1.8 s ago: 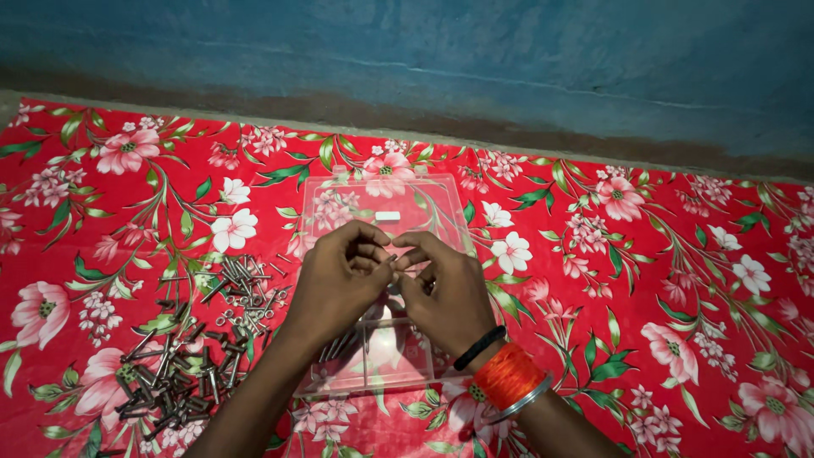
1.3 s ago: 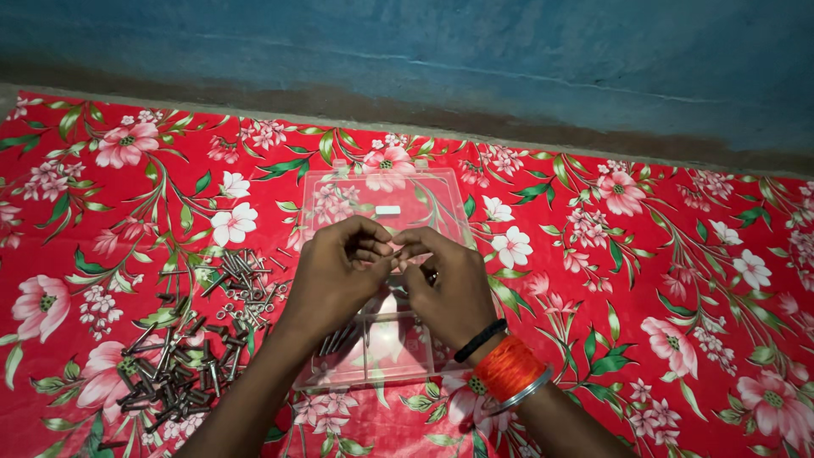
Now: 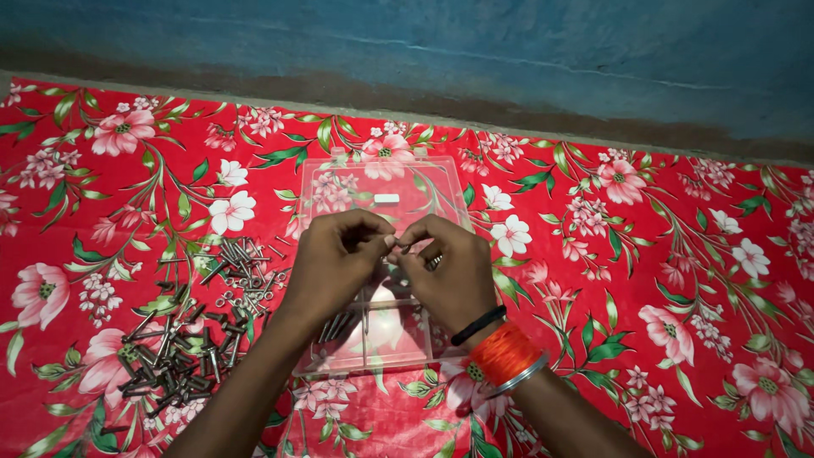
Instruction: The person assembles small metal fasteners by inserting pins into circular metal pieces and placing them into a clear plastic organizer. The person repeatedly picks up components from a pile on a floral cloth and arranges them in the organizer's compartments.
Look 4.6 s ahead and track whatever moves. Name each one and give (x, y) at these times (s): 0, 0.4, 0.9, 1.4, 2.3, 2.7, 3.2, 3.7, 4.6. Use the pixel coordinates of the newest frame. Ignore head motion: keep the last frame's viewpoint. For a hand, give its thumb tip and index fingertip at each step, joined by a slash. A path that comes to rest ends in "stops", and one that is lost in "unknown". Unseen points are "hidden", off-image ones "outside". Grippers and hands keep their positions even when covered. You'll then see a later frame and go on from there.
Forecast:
right hand: (397, 252)/(406, 244) (400, 255)/(405, 229) (399, 249)/(404, 241) (399, 249)/(399, 222) (407, 243)/(402, 234) (405, 244)/(406, 234) (401, 254)/(398, 221) (405, 248)/(407, 235) (403, 245)/(410, 238)

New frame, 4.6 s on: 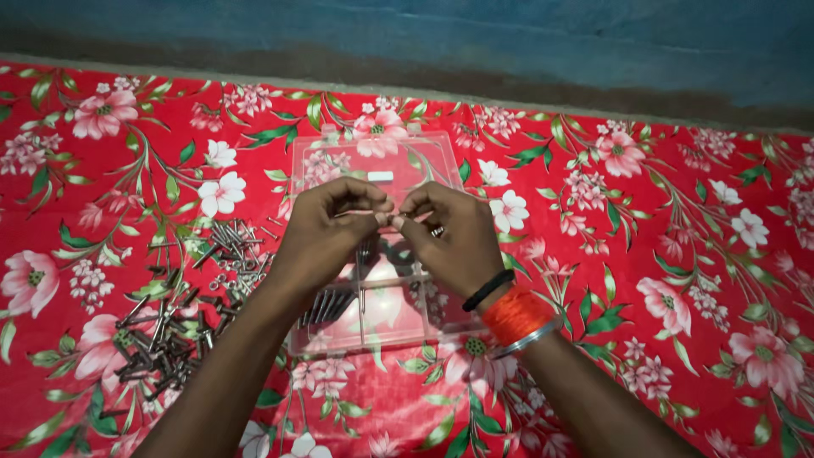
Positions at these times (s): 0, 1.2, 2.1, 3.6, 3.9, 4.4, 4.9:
short metal screw with round nut: (390, 218) (398, 284) hidden (404, 286) stops
left hand: (381, 218)/(384, 203) (374, 230)/(370, 218) (375, 233)/(370, 219) (236, 304)/(211, 271) (229, 313)/(217, 273) (240, 268)/(228, 257) (358, 249)/(350, 239)
right hand: (397, 219)/(403, 211) (411, 292)/(405, 283) (406, 284)/(402, 274) (433, 274)/(434, 272) (431, 270)/(431, 269) stops

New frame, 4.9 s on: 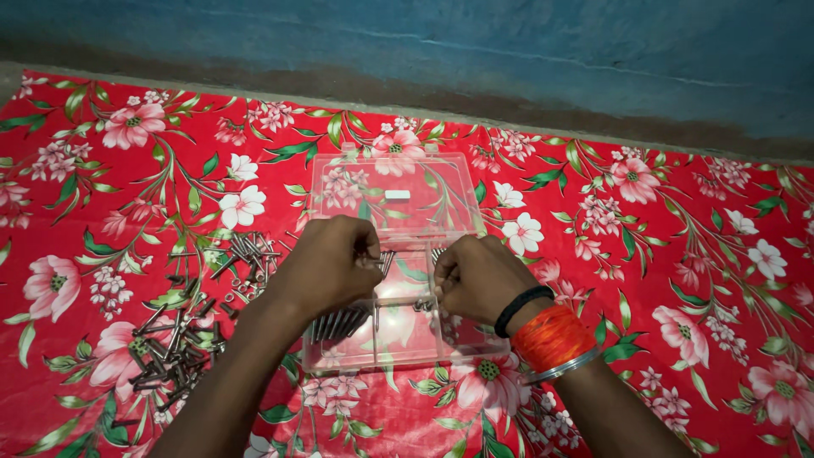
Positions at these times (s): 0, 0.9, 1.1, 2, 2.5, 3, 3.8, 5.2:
short metal screw with round nut: (379, 262) (395, 261) (397, 261) (398, 250) hidden hidden (398, 251) (403, 244)
left hand: (374, 269)/(367, 258) (387, 263)/(395, 244) (392, 257)/(398, 224) (392, 247)/(387, 207) (405, 266)/(404, 212) (397, 278)/(405, 226) (392, 239)/(385, 208) (399, 244)/(402, 227)
right hand: (446, 293)/(446, 286) (411, 265)/(405, 255) (406, 261)/(402, 248) (397, 264)/(411, 242) (397, 277)/(390, 247) (393, 293)/(377, 251) (398, 264)/(397, 234) (412, 245)/(415, 234)

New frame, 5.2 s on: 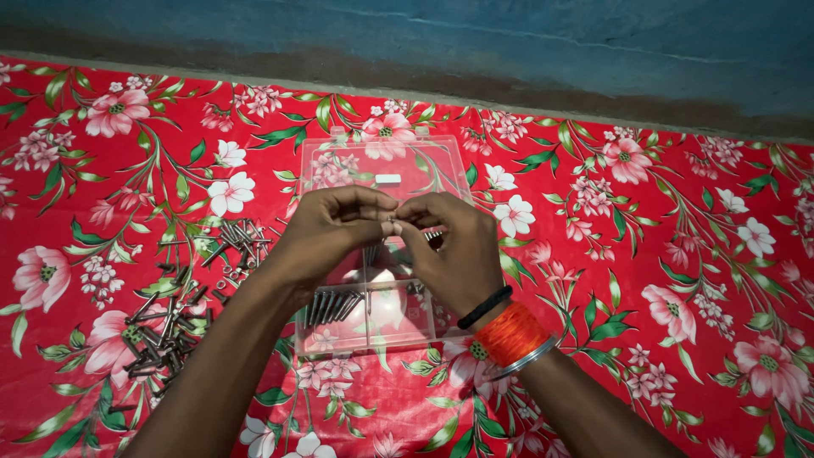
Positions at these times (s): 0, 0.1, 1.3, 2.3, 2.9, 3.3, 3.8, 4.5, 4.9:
short metal screw with round nut: (392, 224) (393, 222) (395, 229) (387, 233) (380, 260) (379, 292) (395, 289) hidden hidden
left hand: (388, 224)/(390, 206) (387, 223)/(394, 212) (387, 229)/(388, 226) (388, 224)/(381, 215) (373, 190)/(374, 221) (372, 186)/(377, 218) (386, 202)/(380, 223) (392, 217)/(381, 224) (392, 218)/(380, 227)
right hand: (400, 225)/(404, 213) (403, 222)/(404, 211) (411, 230)/(397, 207) (389, 240)/(389, 212) (388, 260)/(389, 248) (392, 297)/(382, 285) (403, 295)/(391, 276) (398, 294)/(381, 275) (405, 294)/(384, 279)

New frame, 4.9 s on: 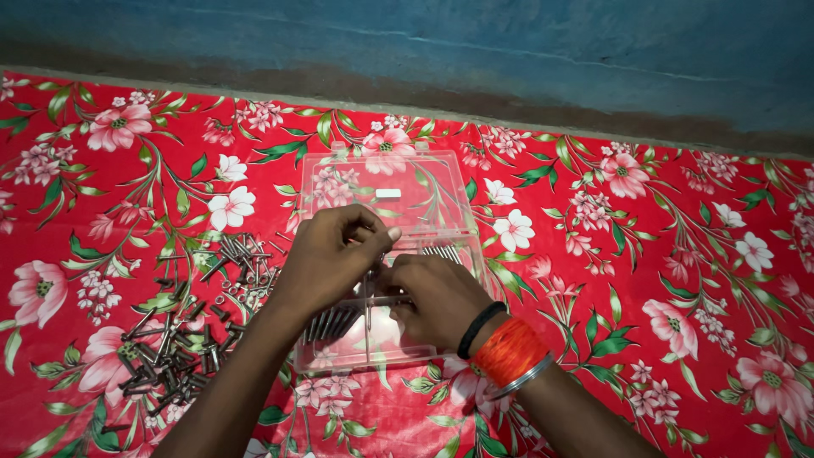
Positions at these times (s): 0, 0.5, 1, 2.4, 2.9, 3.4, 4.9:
left hand: (393, 234)/(380, 243) (388, 236)/(379, 244) (360, 215)/(357, 227) (275, 265)/(238, 238) (263, 276)/(272, 264) (264, 285)/(259, 269) (244, 285)/(236, 285)
right hand: (405, 310)/(385, 294) (395, 312)/(385, 291) (391, 315)/(389, 299) (387, 317)/(389, 300) stops

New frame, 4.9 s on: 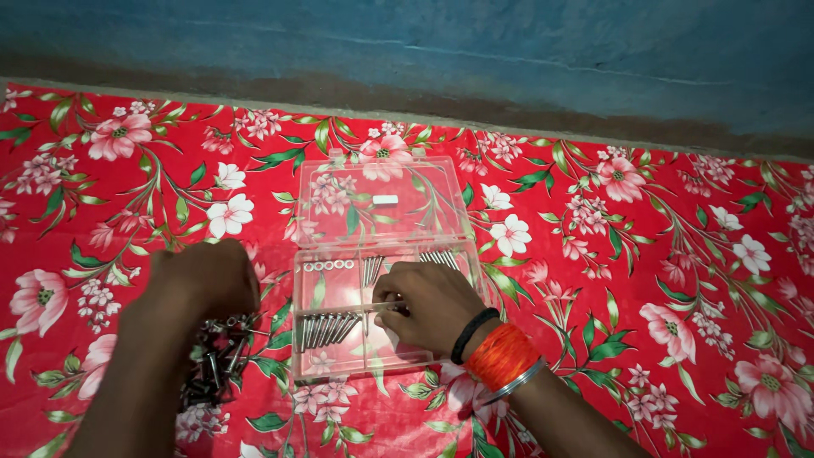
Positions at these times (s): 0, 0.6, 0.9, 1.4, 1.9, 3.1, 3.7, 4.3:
thin silver pin: (366, 324) (366, 324) (366, 324) (366, 324) (366, 324) (366, 324) (367, 339) (365, 344)
left hand: (242, 290)/(235, 290) (256, 328)/(254, 294) (238, 316)/(246, 295) (245, 352)/(256, 314) (264, 332)/(260, 296) (348, 261)/(349, 254) (352, 259)/(354, 258) (361, 264)/(364, 259)
right hand: (381, 318)/(387, 304) (381, 318)/(386, 303) (380, 316)/(386, 305) (377, 319)/(387, 306) (409, 234)/(415, 256) (385, 332)/(376, 325) (386, 335)/(380, 332) (379, 349)/(383, 338)

